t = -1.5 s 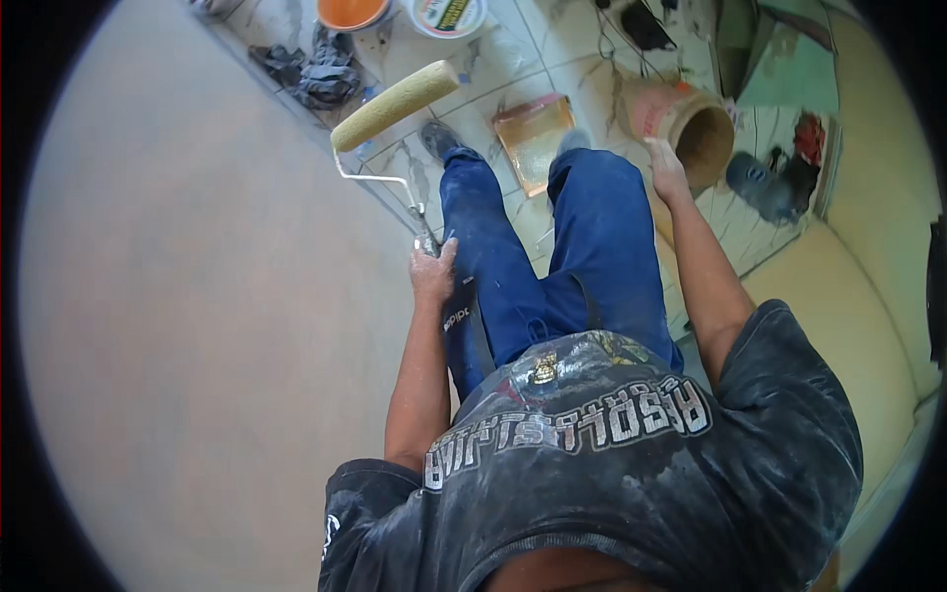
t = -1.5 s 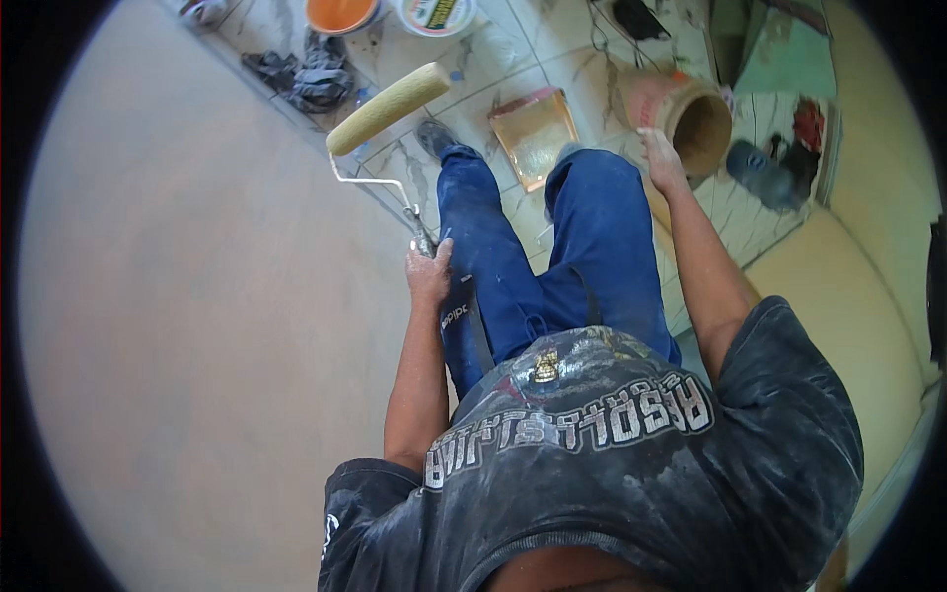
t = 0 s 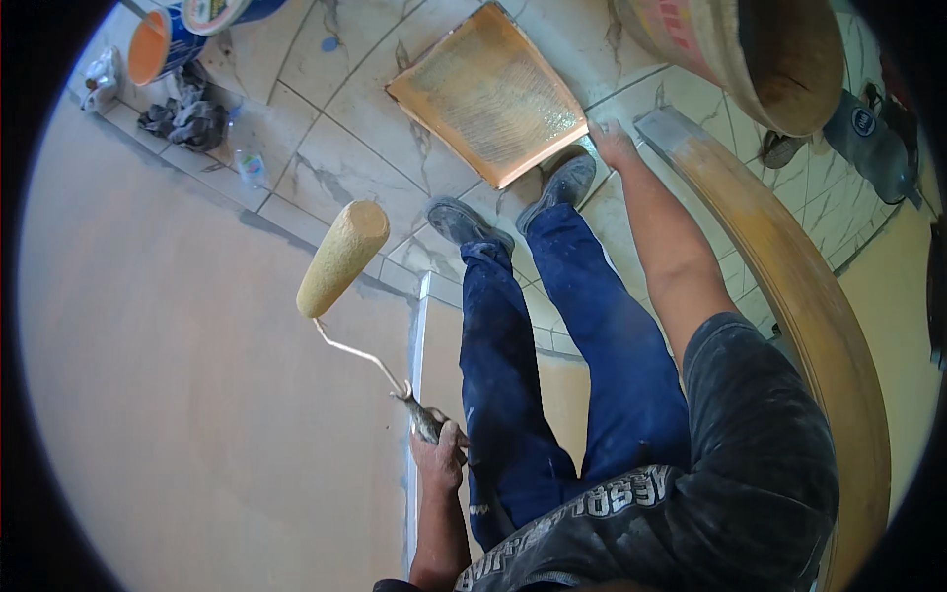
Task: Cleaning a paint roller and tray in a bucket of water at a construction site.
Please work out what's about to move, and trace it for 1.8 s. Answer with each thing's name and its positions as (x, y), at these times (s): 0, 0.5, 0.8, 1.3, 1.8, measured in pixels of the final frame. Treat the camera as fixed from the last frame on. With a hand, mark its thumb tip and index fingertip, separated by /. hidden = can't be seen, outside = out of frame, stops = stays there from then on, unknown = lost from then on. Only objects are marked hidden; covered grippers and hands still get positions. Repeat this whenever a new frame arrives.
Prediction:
yellow paint roller: (342, 259) (349, 293) hidden hidden hidden
orange-stained paint tray: (488, 95) (483, 119) outside hidden hidden
left hand: (459, 422)/(445, 418) (448, 448)/(435, 441) outside unknown
right hand: (591, 116)/(605, 119) (562, 121)/(565, 127) outside unknown

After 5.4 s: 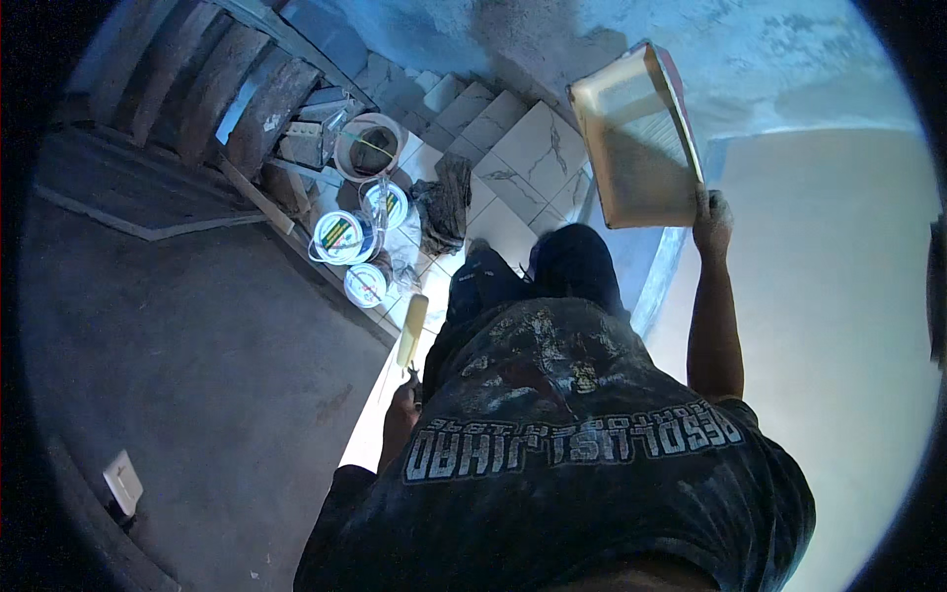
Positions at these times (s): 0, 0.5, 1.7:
yellow paint roller: hidden (516, 27) outside
orange-stained paint tray: (636, 141) outside outside
right hand: (694, 193)/(697, 207) outside outside

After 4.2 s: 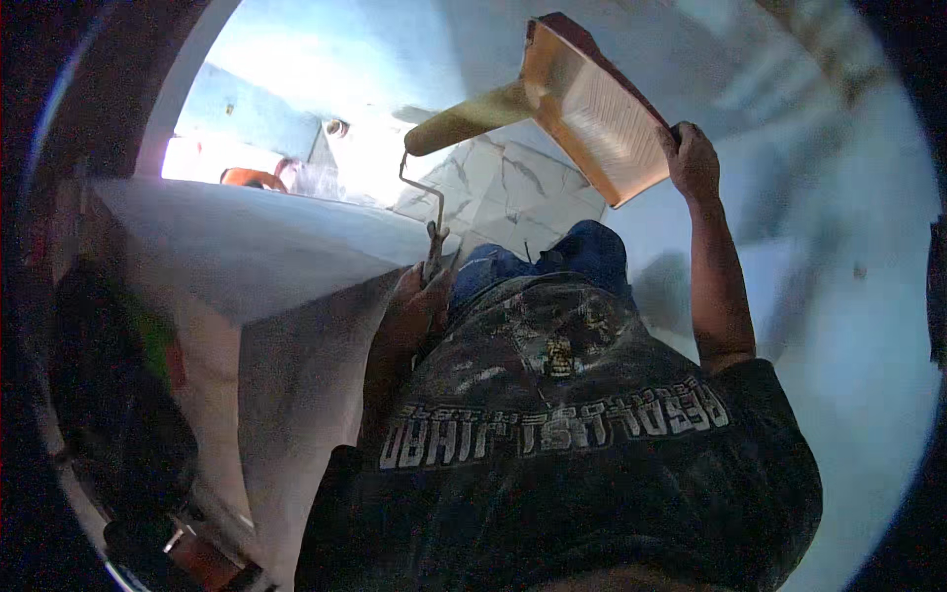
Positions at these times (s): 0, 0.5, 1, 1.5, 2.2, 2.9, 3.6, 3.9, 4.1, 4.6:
yellow paint roller: (466, 120) (551, 238) (619, 139) (553, 221) (571, 209) (517, 122) (450, 110) (449, 119) (438, 120) (439, 125)
orange-stained paint tray: (595, 112) (590, 209) (661, 111) (587, 177) (613, 166) (548, 87) (493, 70) (474, 79) (461, 79) (472, 79)
left hand: (444, 278)/(449, 284) (577, 278)/(576, 282) (649, 197)/(645, 207) (583, 266)/(579, 273) (597, 257)/(591, 262) (545, 147)/(545, 152) (476, 122)/(478, 124) (473, 122)/(474, 124) (462, 120)/(465, 123) (458, 123)/(462, 126)
right hand: (661, 133)/(679, 143) (620, 201)/(625, 197) (688, 122)/(693, 125) (612, 179)/(618, 181) (644, 172)/(645, 176) (571, 80)/(573, 86) (510, 63)/(514, 65) (483, 66)/(487, 69) (471, 66)/(476, 67) (476, 65)/(480, 65)

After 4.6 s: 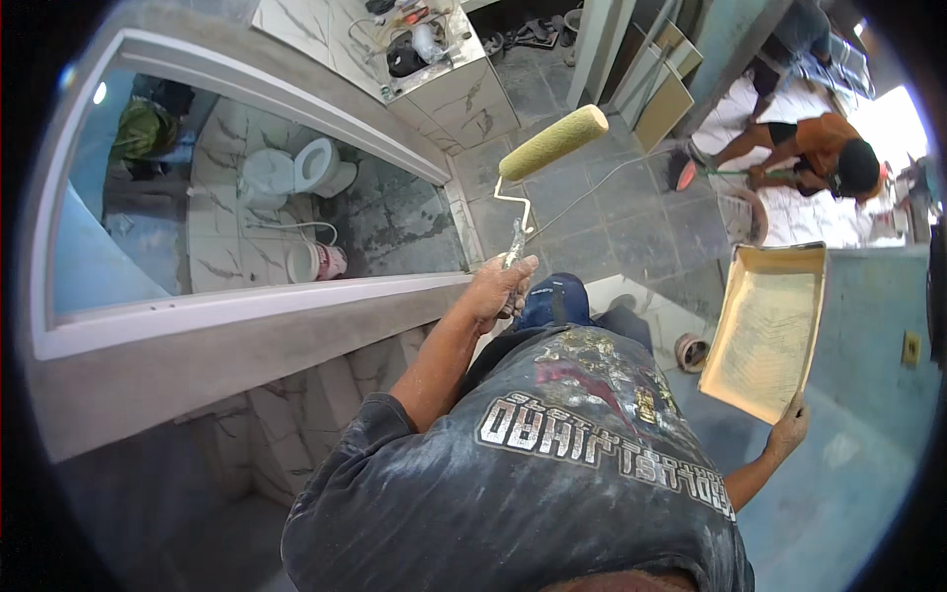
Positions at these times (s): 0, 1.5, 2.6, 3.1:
yellow paint roller: (552, 144) (711, 50) (766, 42) (793, 35)
orange-stained paint tray: (764, 332) (744, 186) (750, 139) hidden
left hand: (539, 244)/(528, 257) (688, 59)/(683, 60) (762, 48)/(760, 48) (790, 40)/(788, 41)
right hand: (800, 382)/(793, 390) (764, 200)/(764, 214) (752, 144)/(751, 150) (785, 124)/(786, 132)

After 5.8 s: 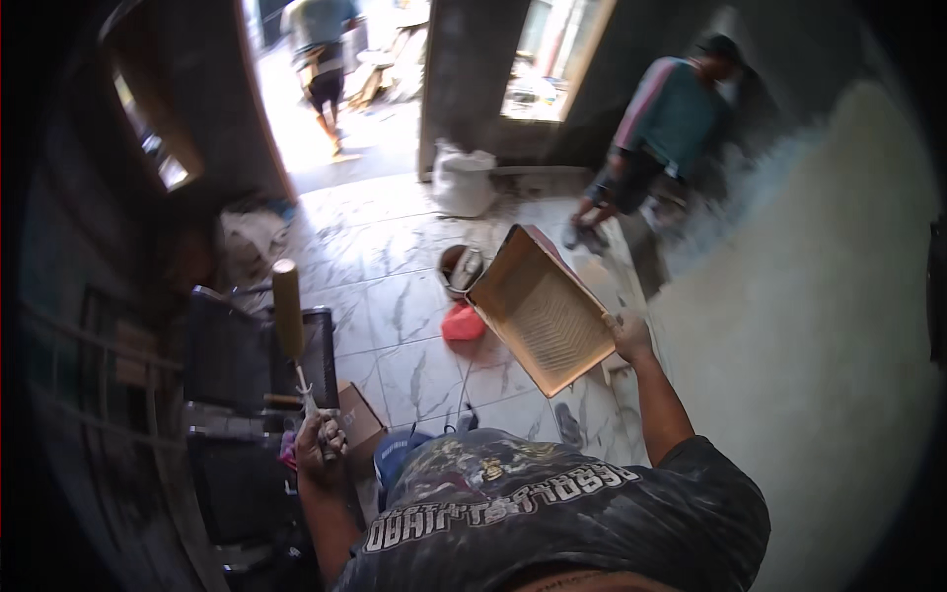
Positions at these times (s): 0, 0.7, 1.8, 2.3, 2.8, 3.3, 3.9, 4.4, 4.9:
yellow paint roller: (287, 308) (290, 61) (303, 4) (284, 19) (258, 29) (253, 27) (250, 24) (267, 8) (283, 3)
orange-stained paint tray: (543, 311) (393, 87) (372, 20) (348, 21) (301, 31) (285, 30) (279, 28) (287, 21) (309, 11)
left hand: (309, 410)/(323, 411) (287, 114)/(285, 122) (300, 24)/(299, 28) (290, 29)/(290, 31) (263, 35)/(262, 36) (255, 39)/(251, 44) (247, 37)/(244, 39) (260, 22)/(259, 23) (275, 15)/(273, 17)
right hand: (600, 314)/(615, 323) (428, 84)/(436, 97) (385, 18)/(383, 26) (360, 13)/(362, 19) (313, 23)/(314, 28) (296, 25)/(296, 30) (286, 27)/(284, 31) (292, 20)/(291, 23) (312, 12)/(310, 15)

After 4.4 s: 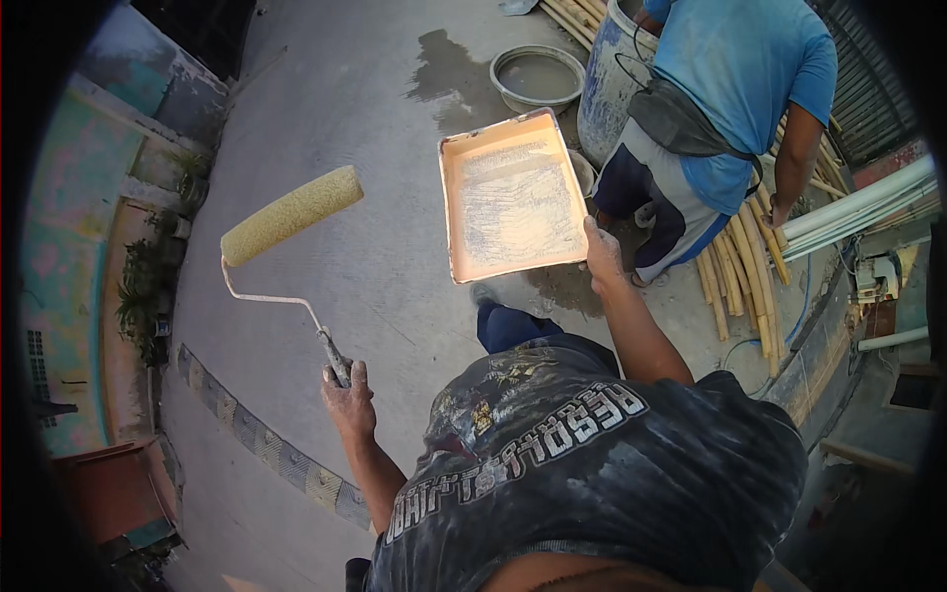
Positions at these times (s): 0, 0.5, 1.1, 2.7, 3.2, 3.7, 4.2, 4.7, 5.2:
yellow paint roller: (291, 216) (300, 66) outside (556, 23) (561, 56) stops
orange-stained paint tray: (513, 197) (468, 23) outside (562, 35) (533, 62) (532, 60) (536, 29) outside outside
left hand: (359, 359)/(352, 366) (311, 116)/(303, 128) outside (522, 7)/(524, 10) (530, 40)/(530, 41) (534, 36)/(531, 35) (525, 11)/(526, 13) outside outside
right hand: (589, 216)/(576, 231) (504, 34)/(497, 49) outside/(532, 11) (552, 31)/(548, 37) (519, 43)/(509, 50) (516, 40)/(506, 47) (512, 8)/(501, 13) outside outside

